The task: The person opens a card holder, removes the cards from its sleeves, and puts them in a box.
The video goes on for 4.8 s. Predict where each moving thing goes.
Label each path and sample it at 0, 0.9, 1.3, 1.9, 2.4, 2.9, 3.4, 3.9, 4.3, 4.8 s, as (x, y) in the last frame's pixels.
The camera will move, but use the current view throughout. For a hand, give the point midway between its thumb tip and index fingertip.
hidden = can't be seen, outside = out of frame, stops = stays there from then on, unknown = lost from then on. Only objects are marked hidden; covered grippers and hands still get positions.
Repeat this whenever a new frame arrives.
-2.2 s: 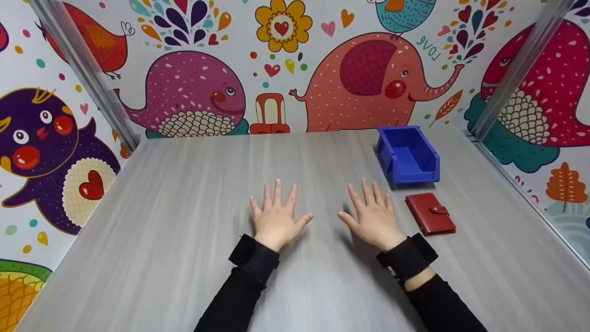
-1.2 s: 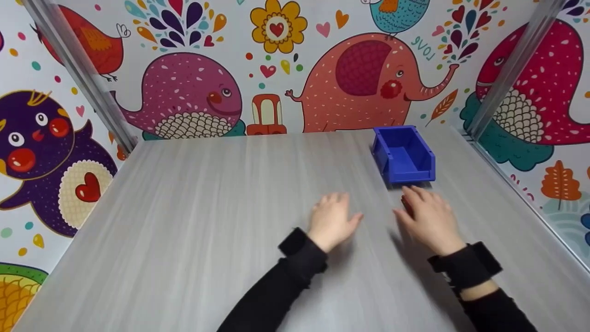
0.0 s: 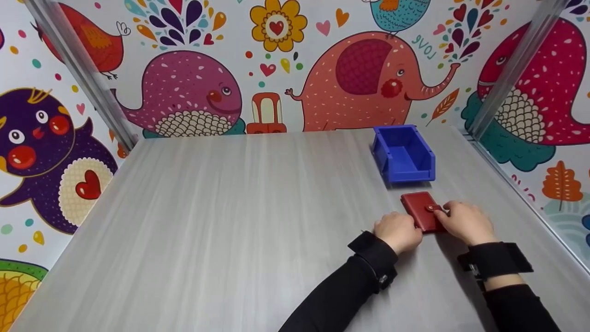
red leather card holder: (424, 212) (424, 213) (422, 214) (417, 208) (398, 202) (366, 202) (337, 207) (323, 215) (321, 219) (320, 218)
left hand: (416, 236) (418, 234) (416, 227) (410, 217) (384, 212) (351, 215) (323, 219) (309, 224) stops
right hand: (441, 216) (440, 220) (438, 222) (432, 217) (411, 212) (380, 212) (352, 218) (338, 224) (335, 227) (334, 230)

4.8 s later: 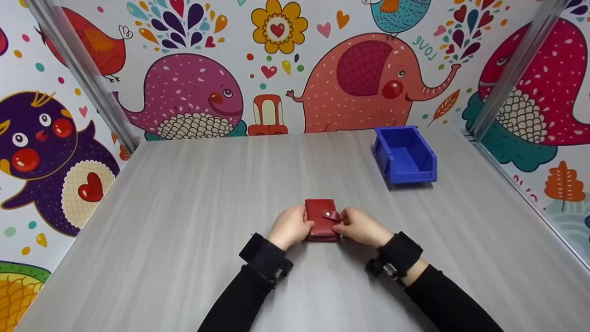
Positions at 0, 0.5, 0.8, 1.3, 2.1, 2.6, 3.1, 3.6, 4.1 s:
right hand: (336, 231) (336, 230) (336, 231) (338, 217) (324, 219) (327, 218) stops

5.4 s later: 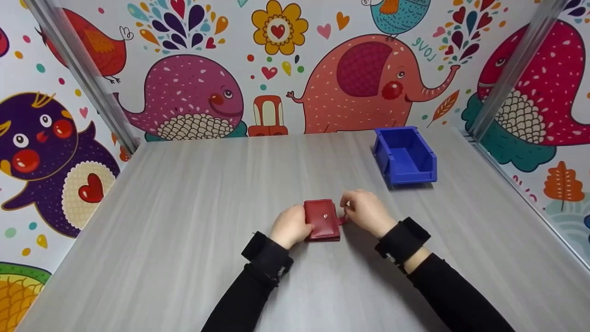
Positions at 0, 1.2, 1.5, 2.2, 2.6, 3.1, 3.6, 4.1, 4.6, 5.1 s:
left hand: (308, 227) (308, 227) (309, 227) (309, 224) (321, 227) (336, 232) (338, 230) (335, 227) (332, 225) (321, 221)
right hand: (345, 212) (354, 221) stops

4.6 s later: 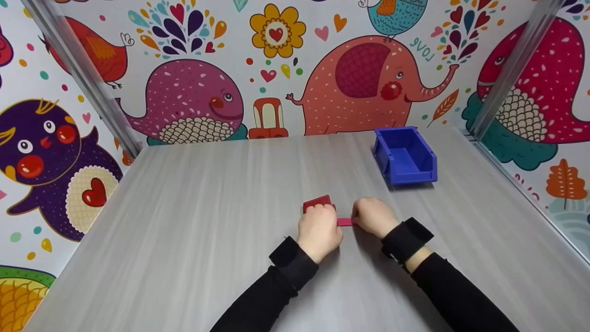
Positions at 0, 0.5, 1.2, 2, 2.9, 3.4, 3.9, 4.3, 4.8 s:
red leather card holder: (320, 216) (322, 218) (317, 223) (312, 222) (308, 223) stops
left hand: (332, 226) (321, 222) (300, 223) (286, 222) (277, 229) (274, 234) stops
right hand: (356, 224) (356, 224) (355, 224) (356, 223) (356, 224) (356, 223) (356, 223) (355, 223) (341, 218)

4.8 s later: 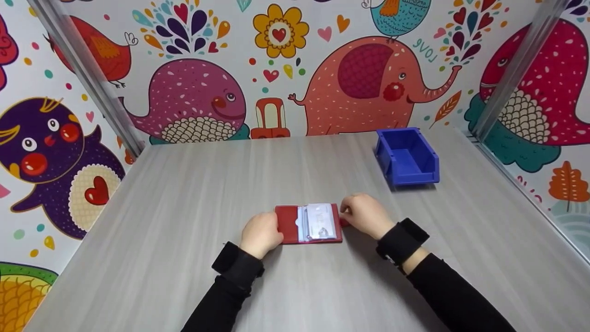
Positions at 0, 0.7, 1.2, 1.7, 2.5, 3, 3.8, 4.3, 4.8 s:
left hand: (276, 236) (276, 236) (276, 236) (277, 233) (296, 227) (302, 229) stops
right hand: (342, 218) (332, 222) (332, 223) stops

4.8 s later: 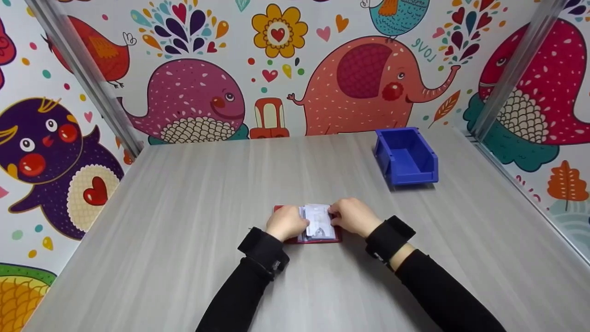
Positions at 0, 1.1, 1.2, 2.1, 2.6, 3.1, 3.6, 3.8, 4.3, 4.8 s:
white VIP card: (317, 220) (307, 219) (305, 219) (300, 214) (308, 204) (317, 202) (323, 205) (324, 205) (326, 203) (347, 189)
left hand: (303, 227) (290, 227) (289, 227) (285, 224) (295, 216) (305, 214) (311, 216) (311, 217) (312, 216) (293, 215)
right hand: (333, 226) (333, 227) (333, 226) (333, 227) (334, 220) (335, 214) (336, 226) (338, 226) (341, 222) (361, 208)

